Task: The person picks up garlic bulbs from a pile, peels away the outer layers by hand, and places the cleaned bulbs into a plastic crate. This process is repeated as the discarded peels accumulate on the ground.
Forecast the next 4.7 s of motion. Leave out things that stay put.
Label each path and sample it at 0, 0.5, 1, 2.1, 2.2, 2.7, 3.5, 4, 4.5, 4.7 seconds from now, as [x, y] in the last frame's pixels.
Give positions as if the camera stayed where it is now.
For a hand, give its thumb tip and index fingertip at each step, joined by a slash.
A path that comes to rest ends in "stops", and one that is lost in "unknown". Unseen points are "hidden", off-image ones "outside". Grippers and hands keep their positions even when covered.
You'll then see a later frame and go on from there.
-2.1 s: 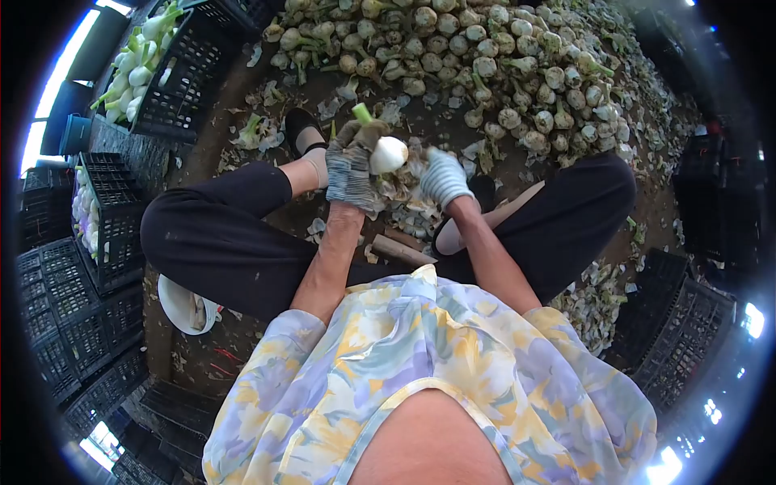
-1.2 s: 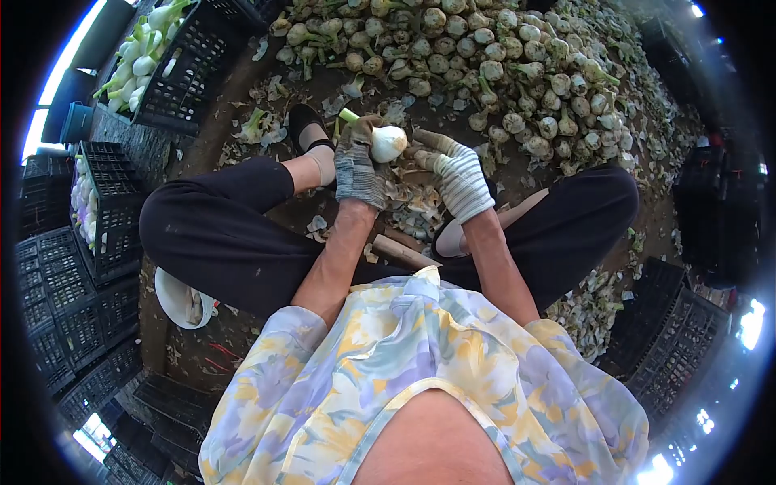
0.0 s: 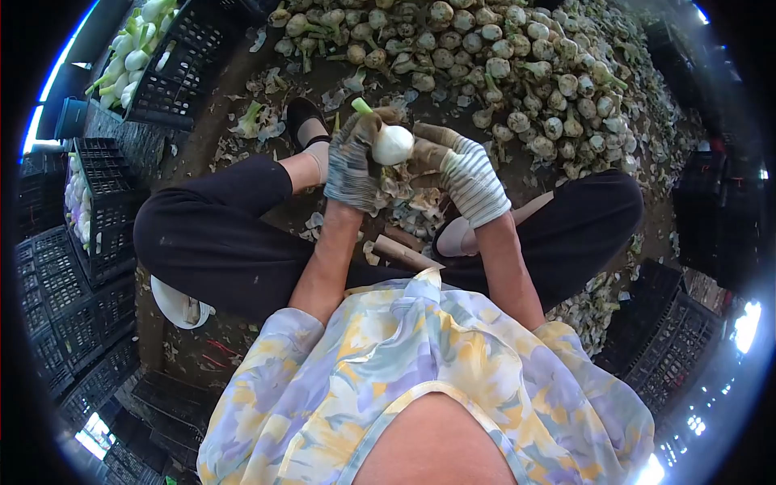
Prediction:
large white garlic bulb with short green stem: [392, 144] [400, 161] [402, 155] [384, 154] [365, 150] [400, 143] hidden hidden hidden hidden
left hand: [373, 120]/[386, 115] [384, 126]/[393, 126] [397, 138]/[392, 128] [351, 121]/[375, 124] [329, 125]/[353, 124] [372, 152]/[376, 150] [365, 145]/[371, 144] [382, 140]/[387, 147] [422, 141]/[423, 122] [427, 148]/[415, 116]
right hand: [423, 148]/[416, 133] [416, 152]/[416, 142] [415, 166]/[422, 135] [415, 161]/[414, 137] [425, 182]/[423, 169] [399, 130]/[399, 127] [429, 62]/[427, 61] [458, 156]/[466, 153] [443, 132]/[431, 116] [462, 132]/[444, 123]

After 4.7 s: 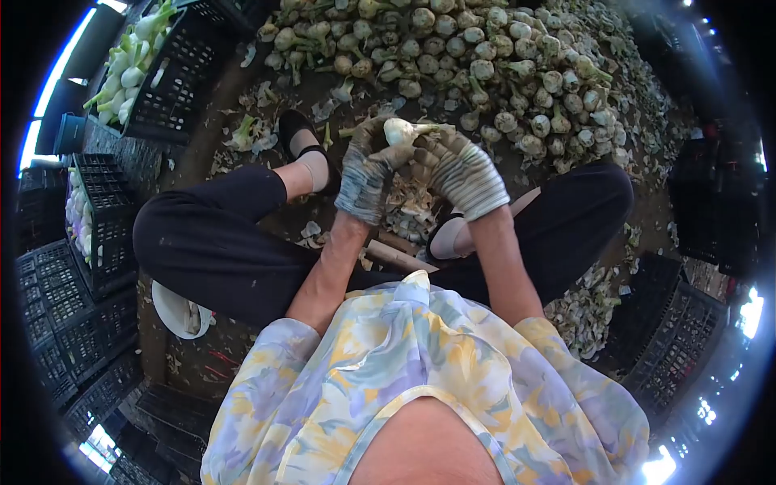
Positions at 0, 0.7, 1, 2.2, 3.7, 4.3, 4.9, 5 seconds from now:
small garlic bulb with thin green stem: [399, 132] [416, 146] [406, 147] [397, 143] [388, 153] [384, 155] [399, 163] [386, 156]
left hand: [409, 150]/[397, 121] [410, 148]/[413, 135] [399, 145]/[401, 133] [397, 159]/[396, 139] [365, 139]/[374, 131] [372, 137]/[372, 133] [389, 148]/[391, 140] [371, 139]/[379, 132]
right hand: [442, 133]/[425, 126] [442, 136]/[433, 134] [432, 148]/[422, 141] [419, 160]/[413, 152] [423, 172]/[419, 154] [405, 162]/[404, 144] [416, 162]/[412, 146] [419, 182]/[419, 169]

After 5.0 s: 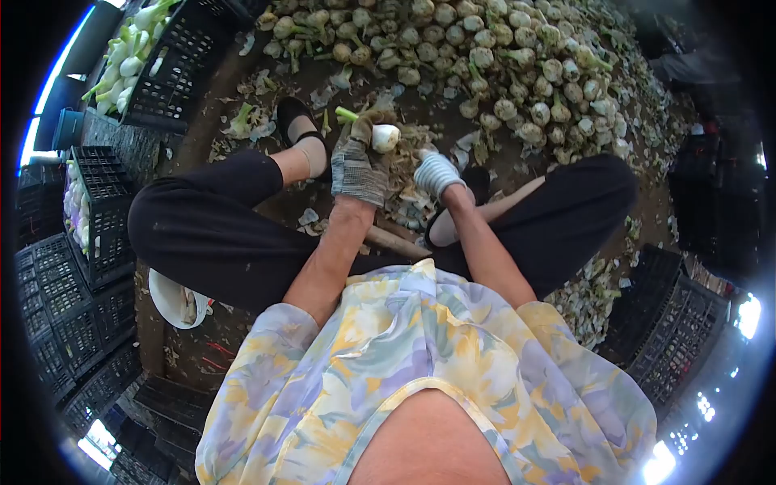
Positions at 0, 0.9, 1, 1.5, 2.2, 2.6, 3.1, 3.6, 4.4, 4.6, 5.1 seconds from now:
small garlic bulb with thin green stem: [384, 137] [382, 144] [378, 144] [389, 146] [399, 149] [360, 133] [384, 149] outside hidden hidden hidden
small garlic bulb with green stem: hidden hidden hidden hidden hidden hidden hidden hidden hidden [387, 119] [403, 128]
left hand: [368, 120]/[377, 114] [370, 123]/[370, 121] [359, 124]/[362, 122] [378, 123]/[381, 121] [402, 138]/[403, 128] [339, 118]/[346, 115] [371, 139]/[370, 125] [349, 136]/[351, 125] [376, 125]/[379, 125] [403, 123]/[385, 96] [393, 113]/[400, 110]
right hand: [417, 168]/[418, 155] [392, 144]/[393, 132] [393, 150]/[394, 135] [406, 146]/[402, 131] [411, 145]/[407, 128] [404, 154]/[406, 126] [385, 157]/[381, 136] [243, 3]/outside [481, 74]/[483, 80] [416, 105]/[411, 107] [428, 119]/[420, 115]

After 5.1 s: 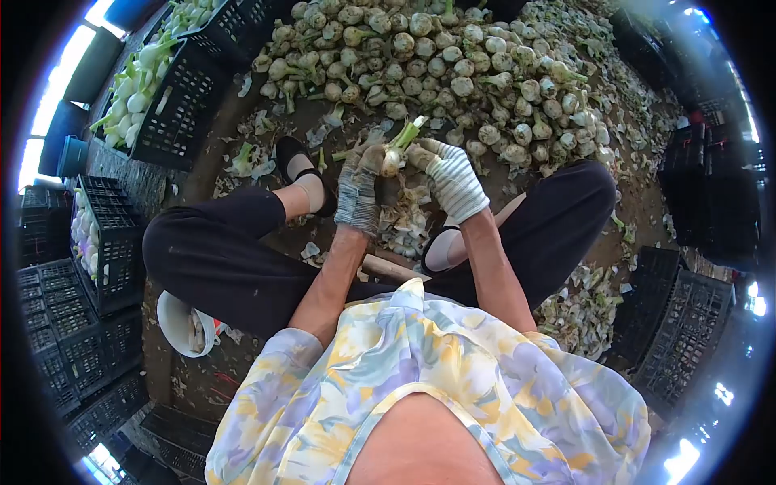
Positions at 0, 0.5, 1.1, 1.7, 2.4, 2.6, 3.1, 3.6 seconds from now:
small garlic bulb with green stem: [389, 161] [381, 167] [376, 183] [403, 163] [399, 187] [396, 183] [356, 181] [365, 177]
left hand: [379, 149]/[385, 145] [350, 148]/[377, 151] [350, 153]/[380, 162] [382, 189]/[378, 174] [393, 173]/[390, 155] [385, 159]/[388, 155] [328, 154]/[353, 154] [344, 156]/[351, 156]
right hand: [410, 152]/[403, 149] [405, 162]/[398, 152] [397, 185]/[393, 168] [412, 172]/[409, 172] [429, 176]/[420, 166] [434, 165]/[428, 161] [409, 177]/[402, 150] [398, 171]/[394, 158]

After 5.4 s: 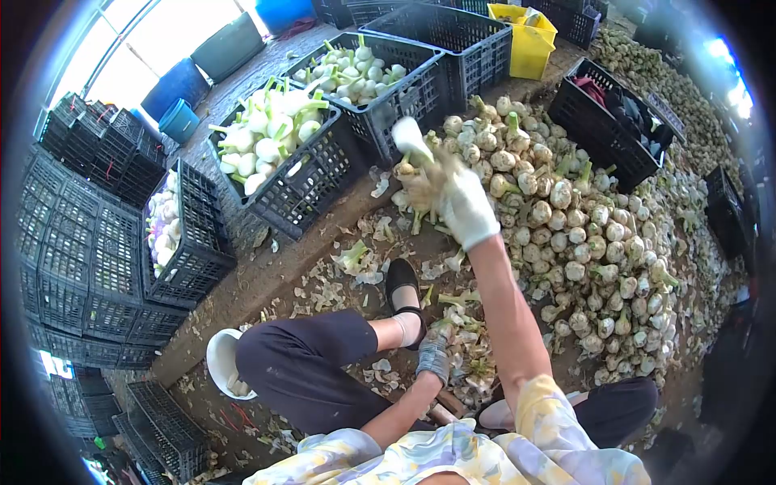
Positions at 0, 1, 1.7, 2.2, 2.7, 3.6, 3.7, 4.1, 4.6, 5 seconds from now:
large garlic bulb with thick green stem: hidden hidden [515, 416] [512, 400] [485, 418] [494, 420] [498, 435] [504, 411] [471, 375] [489, 376]
left hand: [444, 329]/[451, 326] [468, 338]/[471, 343] [499, 366]/[506, 348] [486, 348]/[496, 337] [481, 344]/[489, 339] [490, 349]/[488, 344] [502, 365]/[498, 352] [491, 372]/[500, 363] [452, 334]/[468, 334] [464, 333]/[471, 325]
right hand: [440, 171]/[431, 159] [576, 316]/[580, 317] [528, 370]/[523, 356] [527, 376]/[521, 363] [516, 375]/[513, 362] [511, 385]/[508, 374] [510, 388]/[507, 375] [531, 353]/[535, 345] [506, 382]/[512, 364] [501, 374]/[501, 364]

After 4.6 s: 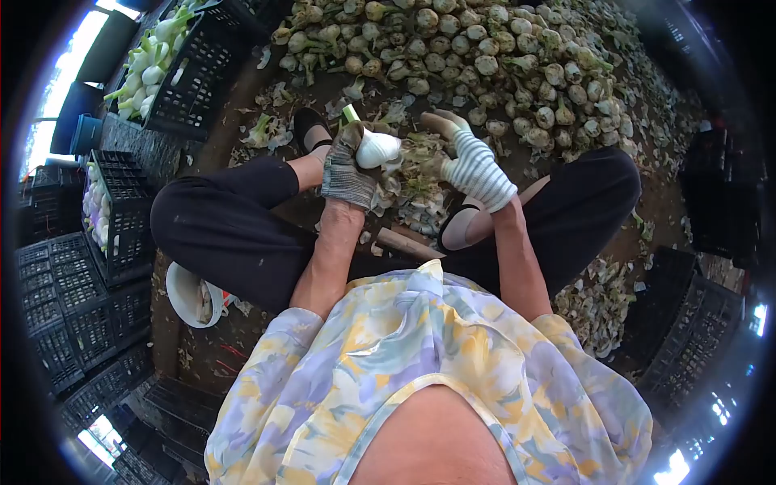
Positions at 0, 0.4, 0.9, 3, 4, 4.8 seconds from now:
large garlic bulb with thick green stem: [376, 149] [395, 144] [391, 140] hidden [172, 170] [172, 170]
yellowish garlic bulb with long stem: hidden hidden hidden hidden [394, 121] [395, 146]
left hand: [346, 124]/[369, 123] [368, 130]/[380, 128] [363, 124]/[376, 120] [389, 157]/[387, 150] [386, 118]/[392, 107] [372, 125]/[399, 145]
right hand: [428, 155]/[426, 133] [423, 154]/[419, 144] [433, 142]/[433, 127] [489, 116]/[499, 115] [424, 115]/[419, 112] [417, 137]/[411, 129]

